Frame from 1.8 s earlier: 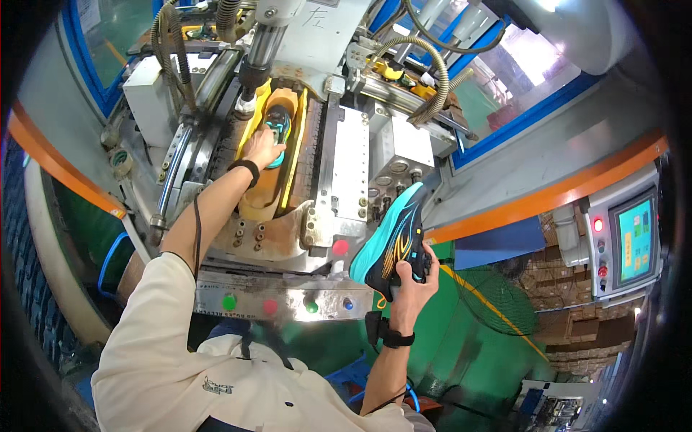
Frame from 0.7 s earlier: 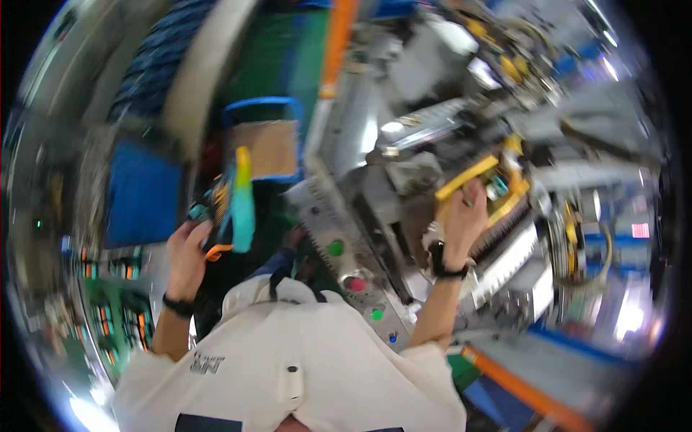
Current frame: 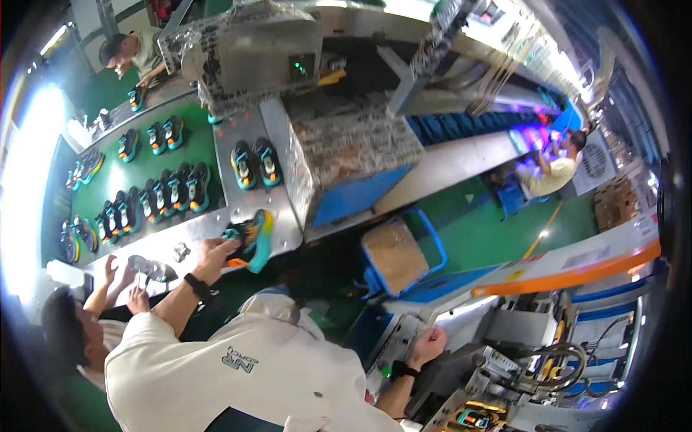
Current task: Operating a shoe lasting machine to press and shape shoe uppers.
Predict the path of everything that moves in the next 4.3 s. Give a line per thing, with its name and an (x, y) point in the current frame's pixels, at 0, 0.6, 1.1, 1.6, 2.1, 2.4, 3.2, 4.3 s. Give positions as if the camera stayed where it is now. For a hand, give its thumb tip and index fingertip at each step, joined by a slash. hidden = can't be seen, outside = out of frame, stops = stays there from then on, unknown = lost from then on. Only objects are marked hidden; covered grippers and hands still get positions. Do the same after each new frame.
black sneaker with teal and yellow sole: (249, 240) (192, 135) (186, 127) stops
black sneaker with teal sole: hidden outside outside outside (439, 218) (470, 376) outside (479, 416)
black sneaker with teal sole: hidden hidden hidden hidden hidden outside (474, 426) (403, 318)
left hand: (237, 241)/(236, 244) (188, 139)/(187, 147) (201, 151)/(193, 145) (252, 149)/(264, 170) (396, 188)/(433, 227) (447, 370)/(464, 354) (462, 421)/(469, 412) (371, 305)/(369, 301)
right hand: (431, 327)/(435, 326) outside outside outside (506, 191)/(509, 182) (450, 401)/(469, 388) outside (441, 394)/(445, 392)

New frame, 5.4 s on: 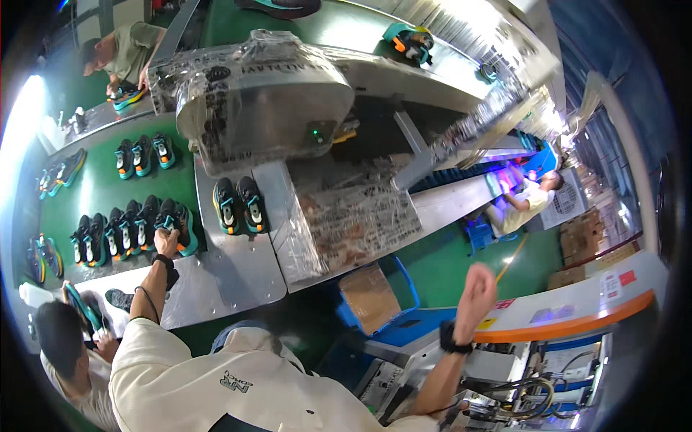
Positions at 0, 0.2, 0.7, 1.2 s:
black sneaker with teal sole: (182, 228) (187, 218) (185, 212) (211, 167)
black sneaker with teal sole: (279, 6) (279, 6) (279, 13) (364, 138)
left hand: (178, 234)/(173, 236) (190, 232)/(181, 231) (188, 227)/(181, 226) (289, 225)/(292, 173)
right hand: (471, 274)/(474, 271) (420, 59)/(424, 51) (306, 1)/outside (404, 148)/(414, 104)

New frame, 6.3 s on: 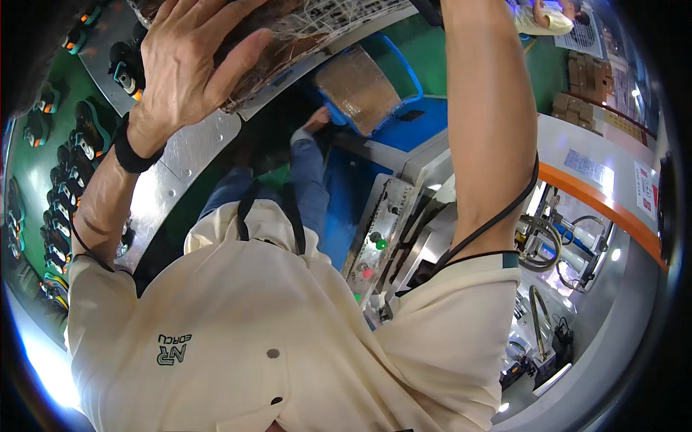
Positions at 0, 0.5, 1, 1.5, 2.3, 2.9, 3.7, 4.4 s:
black sneaker with teal and yellow sole: hidden hidden hidden (541, 184) (446, 348) (475, 281) (484, 271) hidden
black sneaker with teal and yellow sole: hidden hidden hidden (507, 310) (479, 271) (482, 280) (381, 204) (119, 147)
left hand: (259, 40)/outside (265, 30)/outside (260, 24)/outside (430, 129)/(430, 35) (470, 268)/(471, 255) (483, 261)/(477, 259) (368, 215)/(356, 199) (106, 166)/(110, 169)

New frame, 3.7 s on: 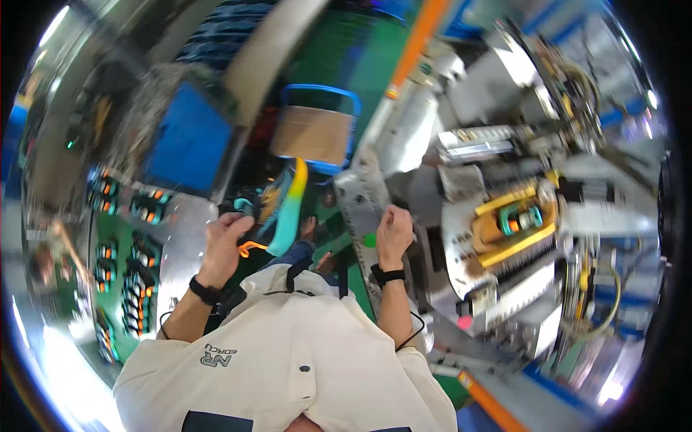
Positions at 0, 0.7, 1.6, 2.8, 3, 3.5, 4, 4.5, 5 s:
black sneaker with teal and yellow sole: (270, 211) (145, 253) (137, 248) stops
black sneaker with teal and yellow sole: hidden (34, 133) (41, 111) (246, 186) (451, 298) (487, 381) (550, 264) (521, 209) (499, 213)
black sneaker with teal sole: hidden hidden hidden (526, 312) (526, 312) (517, 221) (508, 225) (311, 145) (232, 229)
left hand: (249, 222)/(250, 217) (144, 262)/(149, 265) (135, 237)/(123, 242) (221, 161)/(263, 170) (422, 292)/(445, 249) (517, 232)/(510, 218) (497, 208)/(496, 206) (265, 145)/(269, 145) (213, 240)/(218, 240)
right hand: (390, 215)/(393, 210) (228, 65)/(231, 58) (49, 89)/(56, 71) (317, 177)/(340, 141) (433, 291)/(458, 281) (475, 393)/(487, 399) (559, 263)/(564, 274) (518, 201)/(533, 212) (364, 207)/(363, 200)

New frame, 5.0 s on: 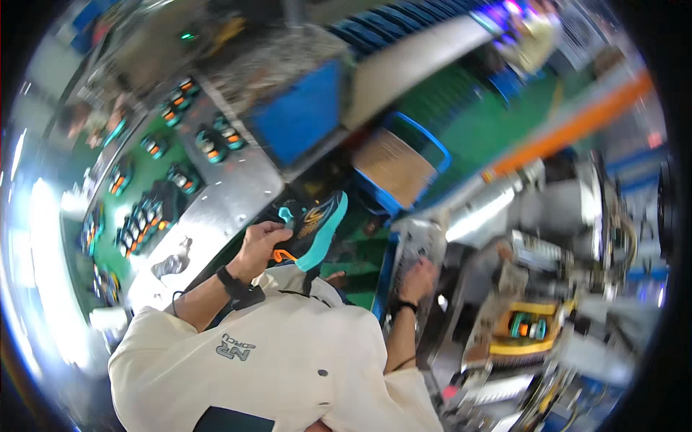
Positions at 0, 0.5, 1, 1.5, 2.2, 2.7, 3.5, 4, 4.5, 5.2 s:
black sneaker with teal sole: (310, 229) (198, 174) (191, 154) (197, 155) stops
black sneaker with teal sole: hidden hidden outside outside outside outside (502, 357) outside (535, 346) (534, 329)
black sneaker with teal and yellow sole: hidden hidden hidden hidden hidden hidden (539, 380) (534, 329) (542, 324) (398, 229)
left hand: (288, 230)/(289, 230) (191, 180)/(194, 186) (201, 169)/(188, 164) (194, 183)/(180, 175) (182, 195)/(175, 199) (191, 150)/(203, 148) (492, 353)/(513, 323) (526, 329)/(531, 315) (521, 294)/(519, 294) (354, 225)/(346, 222)
right hand: (418, 264)/(421, 258) (438, 125)/(441, 119) outside outside outside unknown

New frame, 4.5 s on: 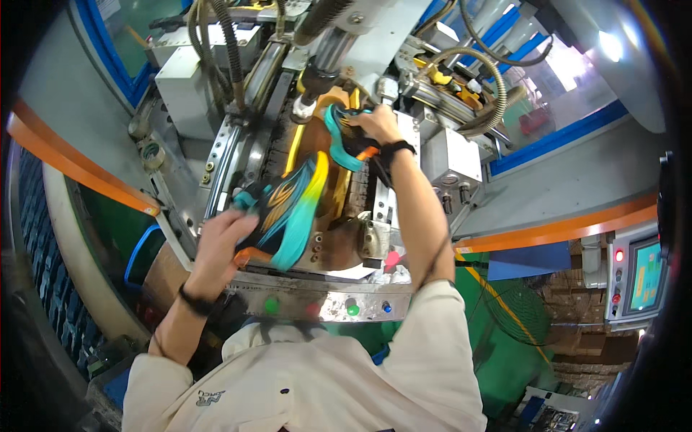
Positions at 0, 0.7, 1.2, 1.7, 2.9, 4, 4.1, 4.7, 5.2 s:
black sneaker with teal sole: (349, 136) (319, 154) (319, 154) hidden hidden hidden hidden hidden hidden
black sneaker with teal and yellow sole: (281, 211) (198, 397) outside outside hidden hidden hidden hidden hidden
black sneaker with teal and yellow sole: hidden hidden hidden hidden hidden (462, 272) (466, 270) (346, 145) (325, 166)
black sneaker with teal and yellow sole: hidden hidden hidden hidden hidden (353, 155) (343, 140) (289, 242) (191, 353)
left hand: (249, 224)/(254, 217) (211, 399)/(212, 395) outside outside unknown
right hand: (358, 121)/(371, 119) (244, 295)/(239, 292) (222, 289)/(217, 286) unknown

